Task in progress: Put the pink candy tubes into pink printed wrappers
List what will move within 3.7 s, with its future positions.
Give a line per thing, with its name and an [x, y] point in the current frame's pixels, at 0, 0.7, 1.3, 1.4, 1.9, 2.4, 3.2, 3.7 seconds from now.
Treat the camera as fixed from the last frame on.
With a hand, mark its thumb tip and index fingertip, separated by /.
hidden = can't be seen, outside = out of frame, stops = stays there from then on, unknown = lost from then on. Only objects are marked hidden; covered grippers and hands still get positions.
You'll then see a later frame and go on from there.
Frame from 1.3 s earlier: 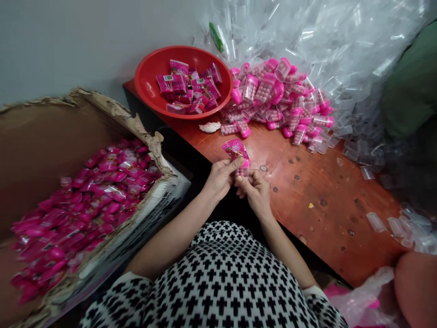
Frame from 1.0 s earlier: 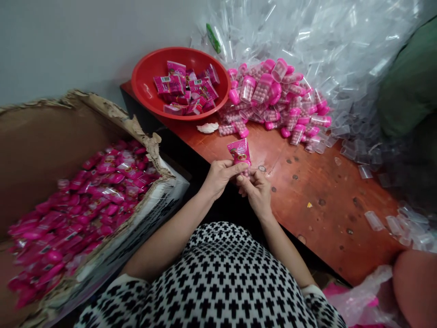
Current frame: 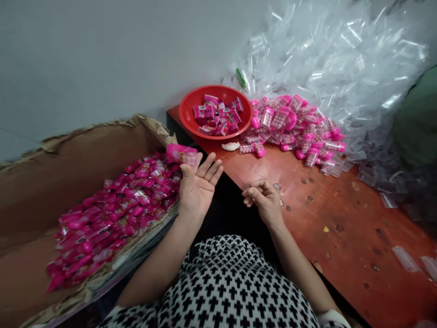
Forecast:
stack of pink printed wrappers: hidden hidden hidden [196, 100] [202, 116] [197, 123] [196, 105] [196, 103]
right hand: [249, 188]/[253, 189] [255, 179]/[255, 185] [250, 169]/[252, 175] [246, 149]/[248, 155] [213, 116]/[214, 120] [213, 109]/[217, 116] [200, 101]/[202, 96] [204, 101]/[207, 106]

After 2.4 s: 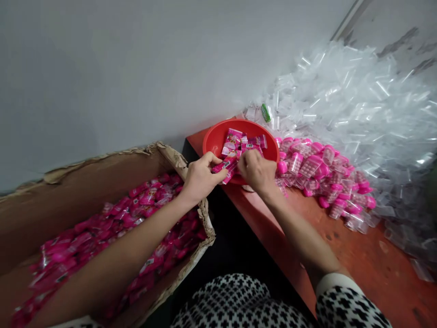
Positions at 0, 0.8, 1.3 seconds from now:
stack of pink printed wrappers: [226, 167] [230, 150] [230, 147]
left hand: [226, 172]/[220, 167] [232, 157]/[224, 153] [233, 154]/[224, 151]
right hand: [245, 153]/[247, 158] [236, 148]/[238, 142] [240, 147]/[241, 152]

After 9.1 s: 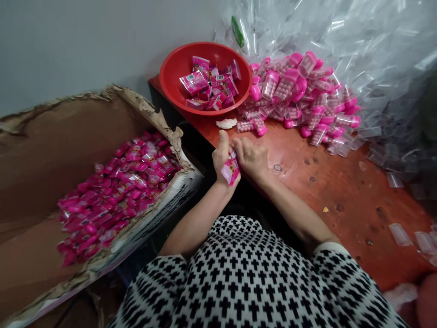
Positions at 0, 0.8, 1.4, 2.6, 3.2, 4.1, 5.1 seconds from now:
stack of pink printed wrappers: [231, 168] [246, 165] [249, 146] [249, 150] [247, 150] [247, 145] [247, 145]
pink printed wrapper: hidden hidden hidden hidden [244, 145] [233, 149] [229, 139]
pink-capped candy tube: [259, 126] [259, 126] [259, 126] [259, 126] [259, 126] [262, 129] [243, 158]
right hand: [228, 148]/[235, 156] [245, 162]/[247, 159] [244, 156]/[246, 153] [261, 157]/[256, 158] [259, 153]/[258, 152] [267, 129]/[257, 124] [242, 161]/[248, 163]

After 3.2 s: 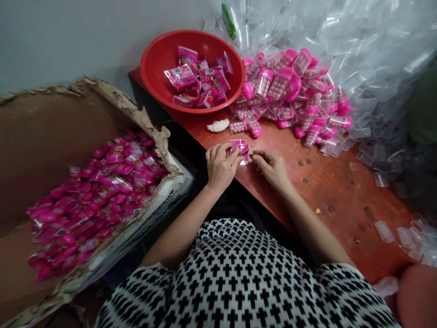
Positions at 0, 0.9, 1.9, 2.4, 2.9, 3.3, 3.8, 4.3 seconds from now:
pink printed wrapper: [236, 147] [225, 152] [220, 142] [226, 138] [234, 138] [236, 144] [238, 149] [228, 138]
pink-capped candy tube: [255, 128] [256, 130] [236, 162] [237, 160] [240, 160] [239, 160] [241, 166] [236, 155]
left hand: [243, 158]/[242, 150] [232, 151]/[229, 156] [227, 143]/[226, 149] [237, 146]/[235, 154] [243, 146]/[240, 156] [246, 153]/[244, 162] [245, 157]/[243, 167] [237, 148]/[236, 154]
right hand: [252, 156]/[251, 154] [260, 129]/[250, 124] [235, 166]/[241, 167] [235, 165]/[241, 165] [241, 161]/[244, 164] [242, 159]/[246, 163] [250, 136]/[251, 138] [238, 165]/[245, 164]

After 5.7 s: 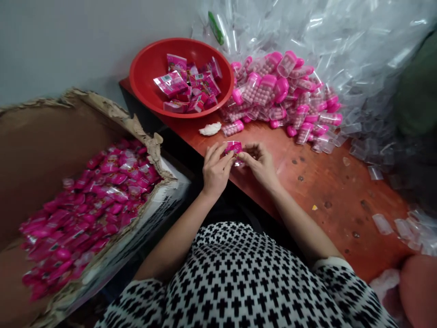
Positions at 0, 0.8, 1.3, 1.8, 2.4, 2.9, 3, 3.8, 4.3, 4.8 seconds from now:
pink printed wrapper: [233, 148] [228, 150] [218, 148] [223, 145] [227, 144] [222, 145] [223, 145] [231, 157] [213, 146] [218, 145]
pink-capped candy tube: [305, 133] [304, 132] [240, 168] [235, 167] [236, 166] [232, 167] [232, 167] [229, 181] [226, 167] [228, 168]
left hand: [234, 159]/[237, 154] [230, 149]/[229, 154] [220, 146]/[222, 150] [229, 149]/[229, 156] [239, 152]/[234, 164] [237, 152]/[236, 162] [237, 153]/[237, 162] [241, 169]/[237, 178] [222, 151]/[223, 157] [229, 152]/[226, 163]
right hand: [239, 152]/[246, 149] [300, 138]/[308, 136] [240, 171]/[238, 172] [236, 170]/[233, 169] [237, 168]/[235, 167] [234, 169]/[231, 173] [234, 168]/[231, 173] [238, 142]/[240, 144] [227, 173]/[234, 168] [227, 175]/[234, 171]

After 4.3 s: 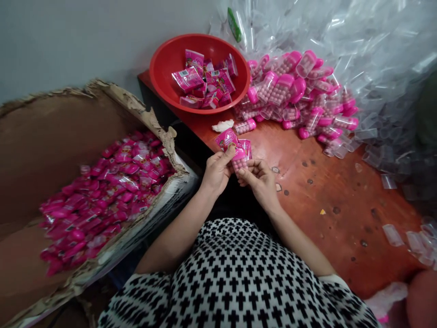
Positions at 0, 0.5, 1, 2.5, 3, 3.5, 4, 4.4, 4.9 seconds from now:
pink printed wrapper: [228, 141] [234, 140] [235, 140] [244, 139] [242, 139] [243, 140] [245, 141] [243, 141] [243, 146]
left hand: [238, 146]/[236, 153] [245, 147]/[239, 159] [244, 145]/[242, 154] [248, 147]/[248, 155] [252, 149]/[249, 156] [254, 154]/[252, 160] [252, 154]/[250, 162] [245, 149]/[250, 153] [248, 155]/[249, 161]
right hand: [239, 168]/[246, 165] [239, 170]/[246, 167] [240, 169]/[245, 167] [248, 166]/[251, 166] stops

